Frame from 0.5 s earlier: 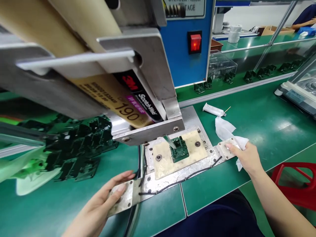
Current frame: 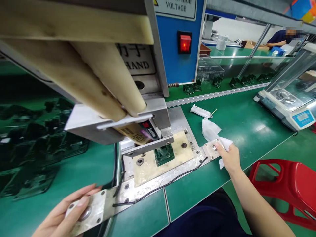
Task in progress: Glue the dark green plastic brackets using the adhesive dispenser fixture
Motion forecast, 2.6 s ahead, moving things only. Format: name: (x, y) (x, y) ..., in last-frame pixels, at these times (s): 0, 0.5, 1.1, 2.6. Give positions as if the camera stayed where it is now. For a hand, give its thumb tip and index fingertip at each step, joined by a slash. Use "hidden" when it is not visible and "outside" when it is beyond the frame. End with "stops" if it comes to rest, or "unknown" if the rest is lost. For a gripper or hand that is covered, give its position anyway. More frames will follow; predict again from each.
right hand: (215, 142)/(215, 141) (215, 143)/(216, 140) (218, 143)/(223, 145) (219, 142)/(221, 139)

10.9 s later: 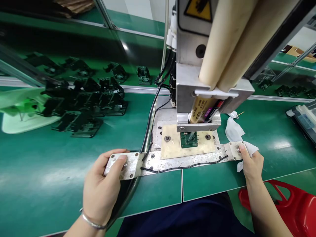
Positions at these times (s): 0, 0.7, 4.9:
left hand: (126, 156)/(126, 154) (126, 155)/(125, 154) (125, 153)/(126, 146)

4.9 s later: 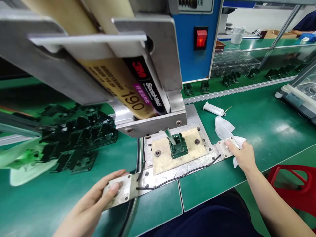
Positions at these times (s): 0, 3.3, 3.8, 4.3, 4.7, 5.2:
dark green plastic bracket: (178, 146) (178, 146) (178, 146) (178, 146) (178, 145) (162, 199)
white wiping cloth: (238, 144) (242, 143) (242, 142) (242, 142) (241, 143) (250, 147)
right hand: (225, 140)/(228, 141) (230, 140)/(233, 139) (230, 139)/(233, 138) (229, 140)/(232, 139) (229, 141)/(232, 139) (240, 148)/(239, 145)

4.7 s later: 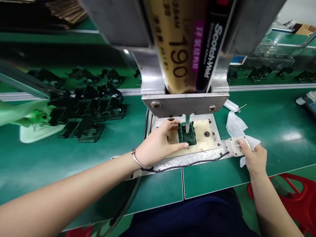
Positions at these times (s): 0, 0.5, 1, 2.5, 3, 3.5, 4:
dark green plastic bracket: (187, 134) (168, 185) outside hidden hidden hidden hidden
white wiping cloth: (251, 144) (264, 151) (199, 234) hidden (251, 156) stops
left hand: (190, 144)/(181, 124) (177, 156)/(174, 177) (182, 214)/outside unknown
right hand: (239, 139)/(240, 139) (252, 149)/(250, 146) unknown

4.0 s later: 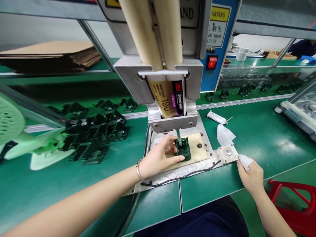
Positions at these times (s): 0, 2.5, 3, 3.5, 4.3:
white wiping cloth: (245, 162) (234, 146) (241, 151) stops
right hand: (239, 160)/(235, 159) (222, 143)/(225, 144) (229, 147)/(231, 146) stops

